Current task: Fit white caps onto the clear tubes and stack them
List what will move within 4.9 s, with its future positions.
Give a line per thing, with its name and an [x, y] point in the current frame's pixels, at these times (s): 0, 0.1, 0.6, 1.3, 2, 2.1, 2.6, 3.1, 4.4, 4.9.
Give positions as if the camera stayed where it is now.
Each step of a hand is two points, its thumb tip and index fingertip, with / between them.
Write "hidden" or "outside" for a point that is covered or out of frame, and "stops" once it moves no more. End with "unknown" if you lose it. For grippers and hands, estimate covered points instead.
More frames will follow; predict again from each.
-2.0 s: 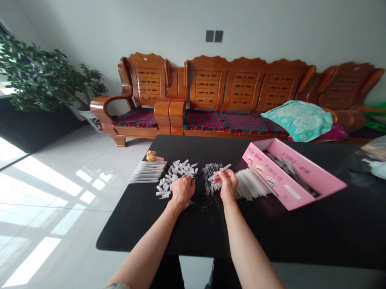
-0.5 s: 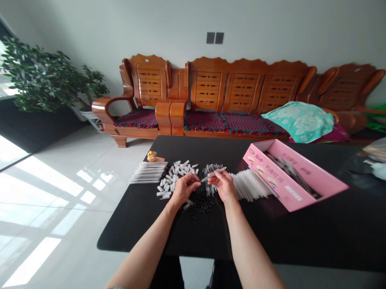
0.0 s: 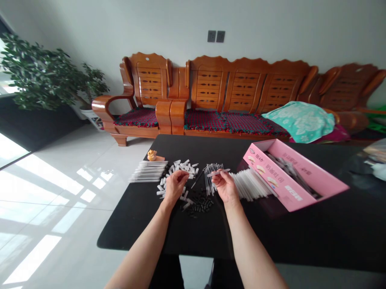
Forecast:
clear pen tube: [218, 173] [217, 173] [219, 172] [213, 174] stops
left hand: [188, 176]/[189, 176] [191, 179]/[192, 180] [194, 191]/[196, 190] [198, 181]/[197, 181] [196, 180]/[196, 178] [196, 179]/[194, 178] [198, 181]/[195, 180] [198, 182]/[195, 180] [199, 178]/[197, 185] [197, 178]/[197, 187]
right hand: [222, 172]/[220, 171] [221, 172]/[219, 171] [222, 172]/[220, 171] [214, 174]/[213, 173] stops

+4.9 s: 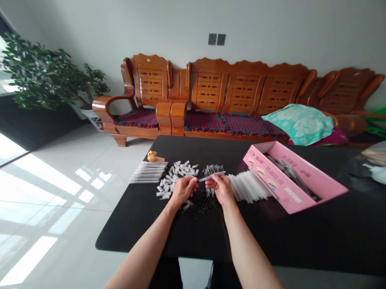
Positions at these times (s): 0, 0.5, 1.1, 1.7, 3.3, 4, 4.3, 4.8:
clear pen tube: [212, 177] [211, 177] [211, 177] [210, 177] [217, 175] [212, 185] [216, 179] [214, 175]
left hand: [197, 179]/[197, 188] [199, 181]/[197, 188] [200, 182]/[197, 185] [201, 183]/[197, 187] [218, 182]/[218, 184] [187, 178]/[189, 178] [190, 180]/[190, 178] [191, 178]/[192, 178]

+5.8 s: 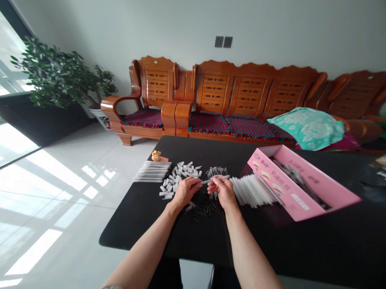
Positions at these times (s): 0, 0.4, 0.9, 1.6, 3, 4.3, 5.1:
clear pen tube: [212, 180] [213, 180] [210, 175] [152, 167] stops
clear pen tube: hidden hidden hidden hidden [232, 192] [232, 174] [222, 176]
thin pen refill: hidden hidden hidden hidden hidden [190, 178] [204, 183]
left hand: [201, 185]/[203, 183] [203, 185]/[204, 186] [195, 179]/[198, 177] [143, 161]/[143, 162] [189, 179]/[191, 179] [189, 179]/[191, 179] [200, 185]/[199, 184]
right hand: [214, 178]/[213, 178] [215, 178]/[214, 180] [217, 176]/[213, 176] [220, 176]/[217, 173] [235, 186]/[237, 189] [234, 173]/[234, 175] [225, 174]/[224, 175]

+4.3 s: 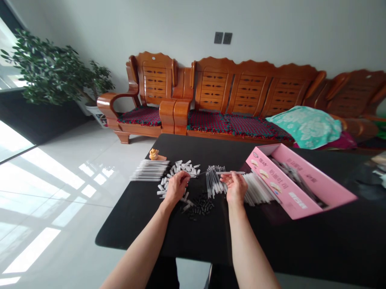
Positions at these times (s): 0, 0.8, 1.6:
clear pen tube: [230, 173] [221, 174] [223, 174]
thin pen refill: [188, 177] [202, 182] hidden
left hand: [187, 177]/[189, 178] [199, 184]/[197, 183] [183, 177]/[184, 178]
right hand: [232, 172]/[232, 173] [223, 173]/[223, 174] [227, 174]/[224, 173]

